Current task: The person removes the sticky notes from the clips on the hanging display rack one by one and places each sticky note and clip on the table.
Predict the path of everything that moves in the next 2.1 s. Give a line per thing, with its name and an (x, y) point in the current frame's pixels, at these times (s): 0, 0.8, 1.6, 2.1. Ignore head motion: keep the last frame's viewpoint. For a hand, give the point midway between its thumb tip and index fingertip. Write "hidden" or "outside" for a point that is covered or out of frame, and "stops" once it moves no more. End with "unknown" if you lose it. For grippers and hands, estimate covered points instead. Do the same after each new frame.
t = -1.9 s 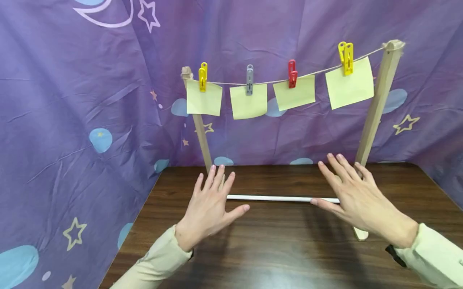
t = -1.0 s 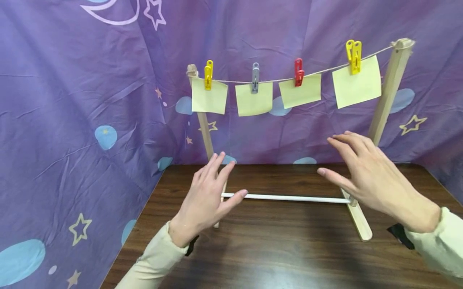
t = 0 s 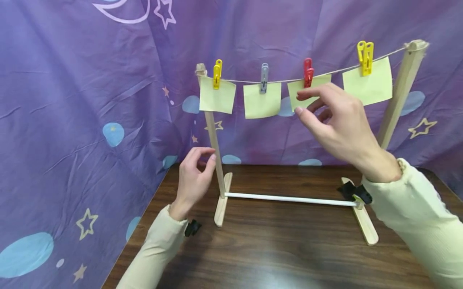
left hand: (222, 153) (226, 126) (226, 111) (230, 113)
right hand: (302, 104) (248, 82) (224, 65) (220, 66)

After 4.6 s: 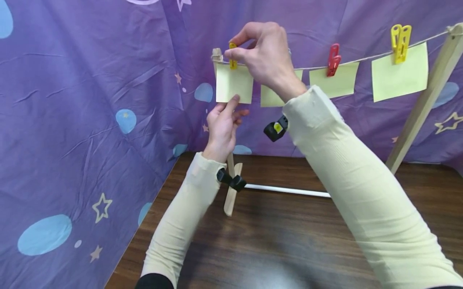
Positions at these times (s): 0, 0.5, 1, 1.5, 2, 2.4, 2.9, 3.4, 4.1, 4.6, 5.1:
yellow clothespin: (233, 56) (233, 54) (236, 52) (249, 51) (273, 51) (300, 52) (316, 63) (335, 81) (353, 101) (363, 122) (366, 145)
pale yellow sticky note: (234, 84) (235, 86) (238, 88) (239, 91) (240, 96) (242, 103) (247, 115) (248, 128) (257, 147) (256, 157) (253, 167)
left hand: (244, 99) (244, 101) (247, 104) (247, 107) (248, 107) (250, 114) (250, 120) (250, 132) (258, 147) (256, 157) (255, 168)
right hand: (235, 52) (236, 49) (240, 47) (252, 49) (277, 51) (304, 53) (322, 63) (341, 80) (362, 102) (374, 120) (379, 143)

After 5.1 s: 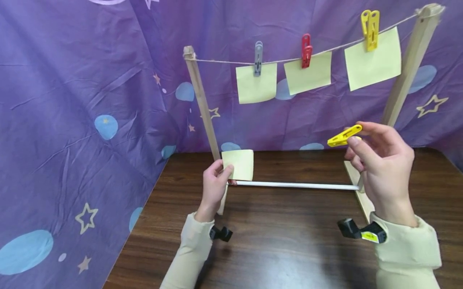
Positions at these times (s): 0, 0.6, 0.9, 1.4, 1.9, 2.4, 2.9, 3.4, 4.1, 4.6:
yellow clothespin: (344, 136) (341, 153) (337, 155) (348, 152) (354, 154) (345, 158) (320, 165) (301, 172) (282, 182) (274, 191)
pale yellow sticky note: (238, 165) (240, 174) (240, 174) (238, 174) (236, 176) (241, 189) (242, 195) stops
left hand: (240, 165) (242, 171) (243, 171) (240, 172) (238, 175) (241, 184) (243, 189) (243, 191) (246, 200) (246, 200)
right hand: (357, 133) (353, 151) (347, 154) (356, 153) (361, 153) (349, 155) (325, 163) (305, 171) (286, 179) (277, 188)

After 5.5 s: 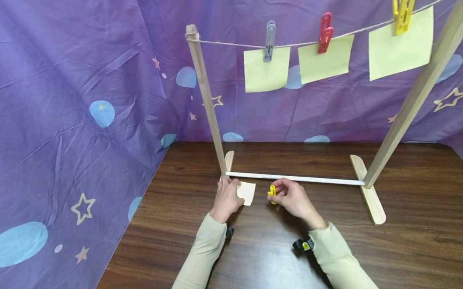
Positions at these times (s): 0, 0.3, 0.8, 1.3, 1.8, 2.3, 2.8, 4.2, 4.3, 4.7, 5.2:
yellow clothespin: (272, 194) (272, 196) (272, 199) (271, 198) (272, 198) (275, 199) (275, 199) (276, 202) stops
right hand: (276, 191) (275, 193) (275, 195) (274, 196) (276, 196) (279, 195) (279, 197) (280, 199) (280, 198) (281, 195) (287, 187)

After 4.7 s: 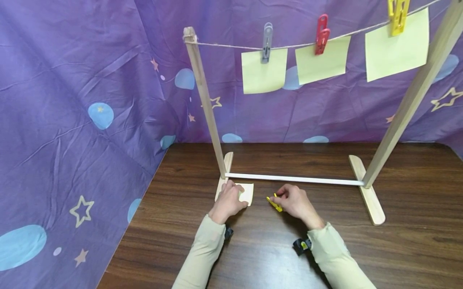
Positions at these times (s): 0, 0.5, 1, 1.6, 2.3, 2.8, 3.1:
left hand: (252, 196) (251, 196) (250, 193) (246, 190) (249, 174) (248, 133) (250, 111)
right hand: (280, 195) (286, 188) (293, 181) (298, 177) (308, 165) (305, 84) (287, 35)

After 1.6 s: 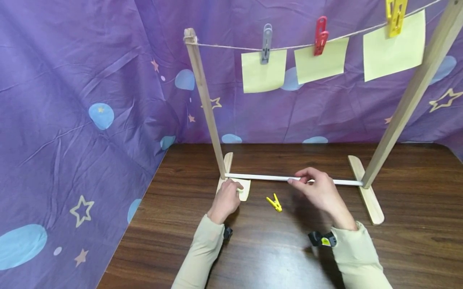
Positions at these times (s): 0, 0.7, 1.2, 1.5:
left hand: (246, 190) (249, 174) (248, 133) (250, 111)
right hand: (297, 177) (308, 165) (304, 85) (287, 36)

